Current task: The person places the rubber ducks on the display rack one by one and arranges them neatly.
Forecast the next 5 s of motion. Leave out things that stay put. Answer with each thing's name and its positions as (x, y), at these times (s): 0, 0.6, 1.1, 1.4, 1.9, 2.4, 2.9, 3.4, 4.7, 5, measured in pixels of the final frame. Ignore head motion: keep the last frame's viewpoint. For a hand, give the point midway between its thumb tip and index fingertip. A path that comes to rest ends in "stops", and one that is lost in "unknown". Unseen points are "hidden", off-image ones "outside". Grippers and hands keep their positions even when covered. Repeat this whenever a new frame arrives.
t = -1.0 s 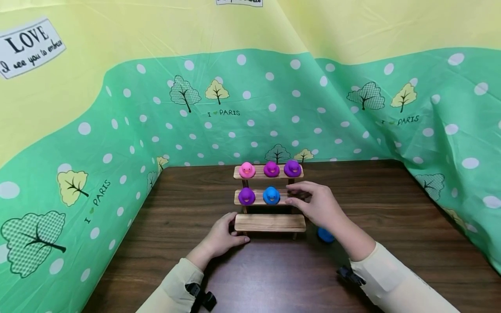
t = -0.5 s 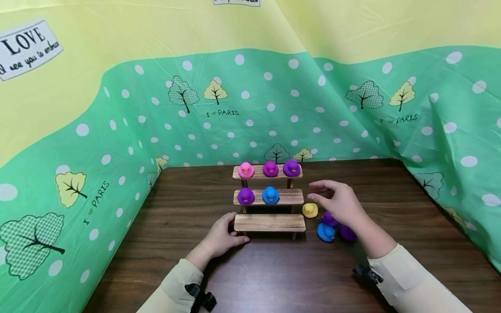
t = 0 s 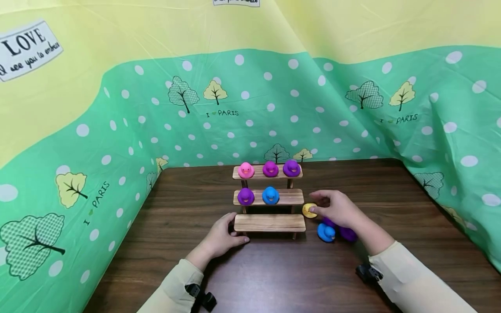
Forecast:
yellow rubber duck: (309, 210) (310, 211) (311, 210) (311, 210) (311, 210) (312, 206) (314, 201) (314, 196) (302, 194) (298, 194)
right hand: (318, 203) (314, 211) (316, 208) (316, 209) (318, 210) (319, 206) (322, 200) (324, 196) (311, 193) (307, 194)

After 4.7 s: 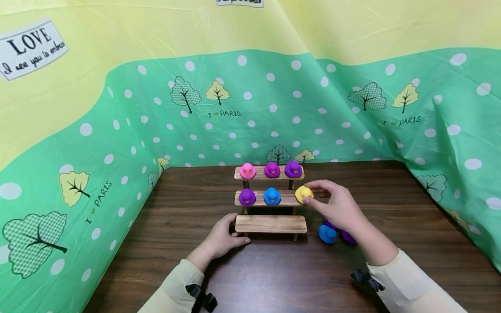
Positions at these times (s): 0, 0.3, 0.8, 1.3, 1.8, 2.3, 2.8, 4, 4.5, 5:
right hand: (313, 194) (309, 195) (305, 195) (304, 195) (305, 194) (322, 198) (332, 213) (335, 221) stops

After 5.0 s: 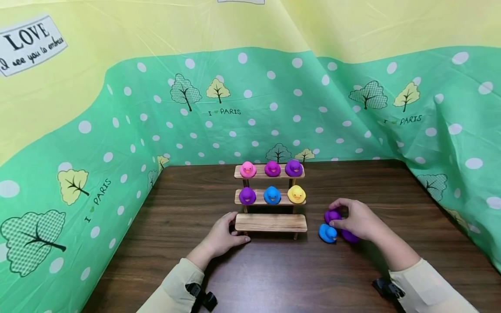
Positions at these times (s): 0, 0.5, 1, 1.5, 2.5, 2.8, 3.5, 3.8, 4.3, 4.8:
purple rubber duck: (333, 217) (330, 213) (317, 217) (302, 226) (263, 226) (256, 225) (249, 222) stops
right hand: (338, 218) (335, 213) (323, 218) (307, 228) (268, 228) (261, 227) (254, 224) (254, 224) (254, 224) (259, 225)

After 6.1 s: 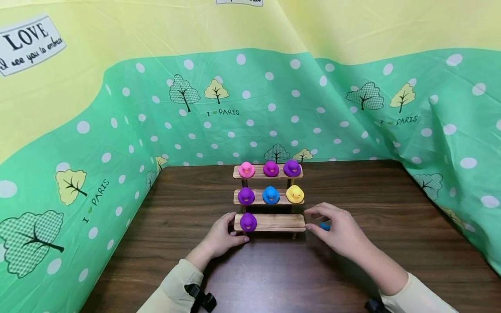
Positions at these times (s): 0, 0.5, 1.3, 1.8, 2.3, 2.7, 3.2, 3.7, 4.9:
blue rubber duck: (325, 227) (325, 227) (327, 232) (326, 232) (327, 231) (324, 230) (317, 225) (305, 223) (278, 223)
right hand: (314, 222) (331, 228) (334, 236) (334, 235) (333, 234) (332, 232) (325, 226) (312, 225) (285, 225)

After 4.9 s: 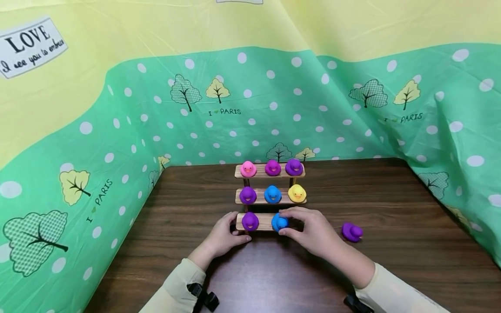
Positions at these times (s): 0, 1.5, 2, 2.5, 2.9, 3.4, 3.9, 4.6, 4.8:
right hand: (287, 225) (277, 222) (278, 222) (287, 222) (314, 223) (347, 226) (356, 232) (360, 234) (360, 234)

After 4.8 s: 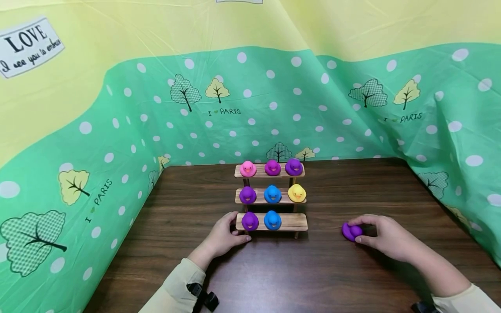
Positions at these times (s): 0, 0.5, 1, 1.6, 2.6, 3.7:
purple rubber duck: (352, 231) (350, 228) (342, 227) (327, 222) (307, 220) (299, 220)
right hand: (360, 234) (357, 230) (348, 227) (333, 223) (313, 222) (305, 224)

